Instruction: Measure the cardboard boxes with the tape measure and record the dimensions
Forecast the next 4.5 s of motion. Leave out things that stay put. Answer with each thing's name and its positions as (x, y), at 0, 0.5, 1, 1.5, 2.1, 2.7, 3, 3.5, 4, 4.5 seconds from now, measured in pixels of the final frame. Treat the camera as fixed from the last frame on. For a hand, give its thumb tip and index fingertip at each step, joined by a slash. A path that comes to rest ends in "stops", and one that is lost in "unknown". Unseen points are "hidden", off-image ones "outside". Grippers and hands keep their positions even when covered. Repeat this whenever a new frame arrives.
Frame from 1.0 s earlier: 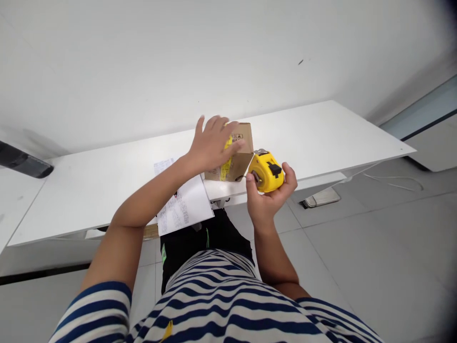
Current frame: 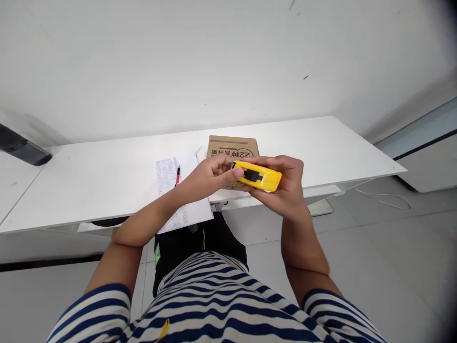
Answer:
yellow tape measure: (258, 176) (298, 148) (278, 147) (287, 128) (166, 187) (165, 164) stops
red and black pen: (178, 175) (178, 175) (178, 175) (178, 175) (172, 181) (170, 183) (197, 184) (196, 176) stops
left hand: (247, 173)/(233, 176) (201, 140)/(194, 149) (216, 148)/(205, 157) (209, 138)/(202, 150) (148, 164)/(178, 176) (172, 162)/(159, 159) stops
right hand: (244, 192)/(268, 165) (285, 160)/(308, 135) (269, 155)/(282, 133) (278, 143)/(296, 111) (167, 196)/(155, 188) (184, 176)/(178, 176) (181, 180)/(186, 180) (180, 178)/(192, 184) stops

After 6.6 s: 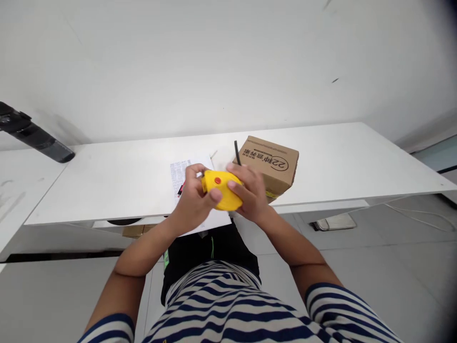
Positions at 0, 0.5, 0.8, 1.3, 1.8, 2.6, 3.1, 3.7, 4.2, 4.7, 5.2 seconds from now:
yellow tape measure: (223, 190) (325, 171) (325, 161) (311, 166) (310, 166) (285, 187) (331, 160) (323, 161) (325, 159) (258, 187) (256, 174)
left hand: (220, 187)/(207, 173) (220, 247)/(205, 258) unknown
right hand: (224, 191)/(225, 185) (303, 177)/(339, 168) (312, 164)/(328, 163) (296, 171)/(312, 170) (295, 170)/(310, 169) (272, 204)/(285, 179) (323, 170)/(344, 147) (315, 172)/(332, 149) (317, 172)/(338, 149) (253, 191)/(275, 181) (253, 172)/(262, 163)

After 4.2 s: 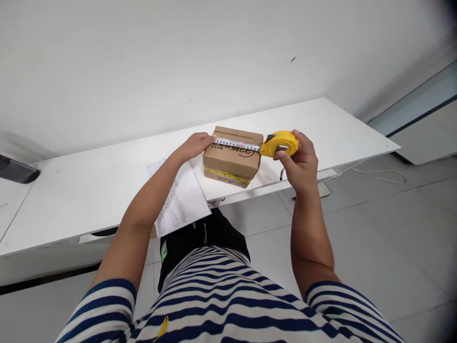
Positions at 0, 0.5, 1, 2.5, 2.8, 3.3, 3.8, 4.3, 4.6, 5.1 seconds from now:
yellow tape measure: (281, 145) (227, 180) (225, 167) (279, 175) (262, 170) (237, 185) (270, 148) (259, 135) (260, 136) (264, 134)
cardboard box with yellow tape: (233, 156) (233, 156) (233, 156) (218, 150) (219, 157) stops
left hand: (217, 139)/(205, 148) (241, 110)/(236, 119) (244, 129)/(237, 134) (187, 153)/(193, 145) (190, 157)/(193, 155) (219, 180)/(206, 190) (194, 145)/(184, 161) (200, 143)/(189, 154) (201, 143)/(192, 156) (195, 139)/(187, 149)
right hand: (276, 158)/(292, 134) (216, 187)/(229, 176) (219, 167)/(225, 158) (269, 173)/(287, 172) (252, 170)/(272, 162) (222, 201)/(246, 178) (259, 164)/(288, 123) (255, 146)/(264, 122) (257, 146)/(267, 123) (259, 148)/(274, 121)

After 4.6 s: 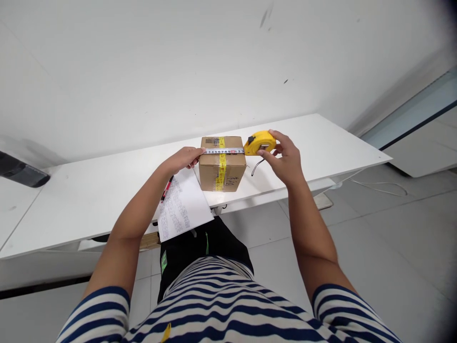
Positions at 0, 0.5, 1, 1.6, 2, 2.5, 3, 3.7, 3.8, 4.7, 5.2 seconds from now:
yellow tape measure: (261, 143) (264, 141) (188, 218) (154, 159) (162, 163) (165, 164) stops
red and black pen: (166, 190) (166, 190) (166, 190) (166, 190) (167, 191) (175, 188) (180, 184) (182, 185) stops
left hand: (206, 149)/(197, 160) (201, 145)/(193, 154) (176, 199)/(192, 214) (153, 157)/(153, 156) (161, 159)/(163, 156) (163, 161)/(166, 158) stops
right hand: (257, 152)/(266, 132) (260, 153)/(272, 130) (196, 221)/(174, 227) (201, 196)/(181, 190) (181, 183)/(173, 187) (178, 189)/(187, 190) (178, 188)/(193, 191) stops

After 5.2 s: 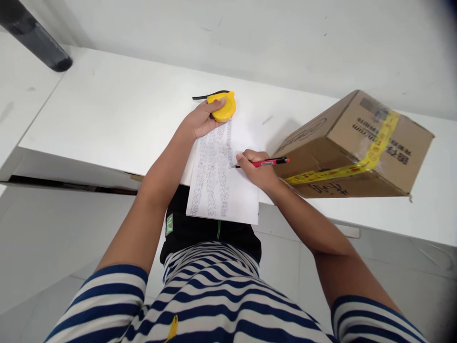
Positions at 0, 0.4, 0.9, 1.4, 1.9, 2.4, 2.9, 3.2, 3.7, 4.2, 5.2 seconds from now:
yellow tape measure: (222, 106) (222, 106) (219, 106) (248, 116) outside outside outside outside outside (332, 158) (334, 153)
red and black pen: (264, 163) (263, 163) (250, 160) (282, 159) stops
left hand: (225, 100)/(230, 94) (224, 99)/(228, 90) (221, 98)/(226, 93) (242, 75)/(265, 80) unknown
right hand: (235, 156)/(252, 167) (235, 156)/(254, 167) (242, 146)/(239, 148) (252, 147)/(250, 127) (414, 240)/(456, 282) (415, 273)/outside outside outside/(444, 166) outside (332, 164)/(373, 152) (331, 165)/(381, 145)

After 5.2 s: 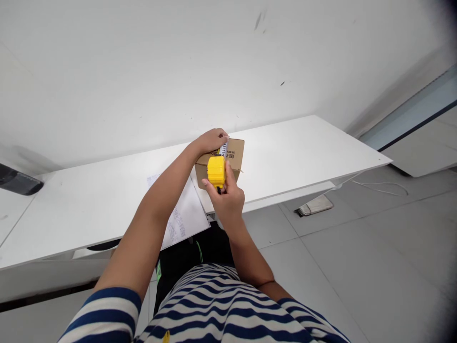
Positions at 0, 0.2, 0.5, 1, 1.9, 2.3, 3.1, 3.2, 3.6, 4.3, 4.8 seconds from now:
yellow tape measure: (216, 171) (217, 172) (216, 171) (259, 192) (259, 184) (244, 160) (275, 152) (273, 153) (263, 153) stops
cardboard box with yellow tape: (222, 159) (222, 159) (222, 159) (219, 168) stops
left hand: (228, 139)/(227, 142) (228, 138)/(227, 142) (229, 131)/(230, 130) (253, 155)/(249, 161) (189, 158)/(195, 155) (218, 154)/(216, 171) (191, 153)/(182, 161) (192, 154)/(184, 162) (195, 155)/(189, 163) (206, 154)/(200, 169) (205, 155)/(201, 169)
right hand: (205, 180)/(224, 161) (205, 180)/(225, 162) (209, 182)/(224, 162) (238, 192)/(245, 185) (253, 186)/(252, 184) (236, 176)/(239, 158) (271, 159)/(273, 151) (270, 159)/(272, 154) (258, 161)/(261, 153) stops

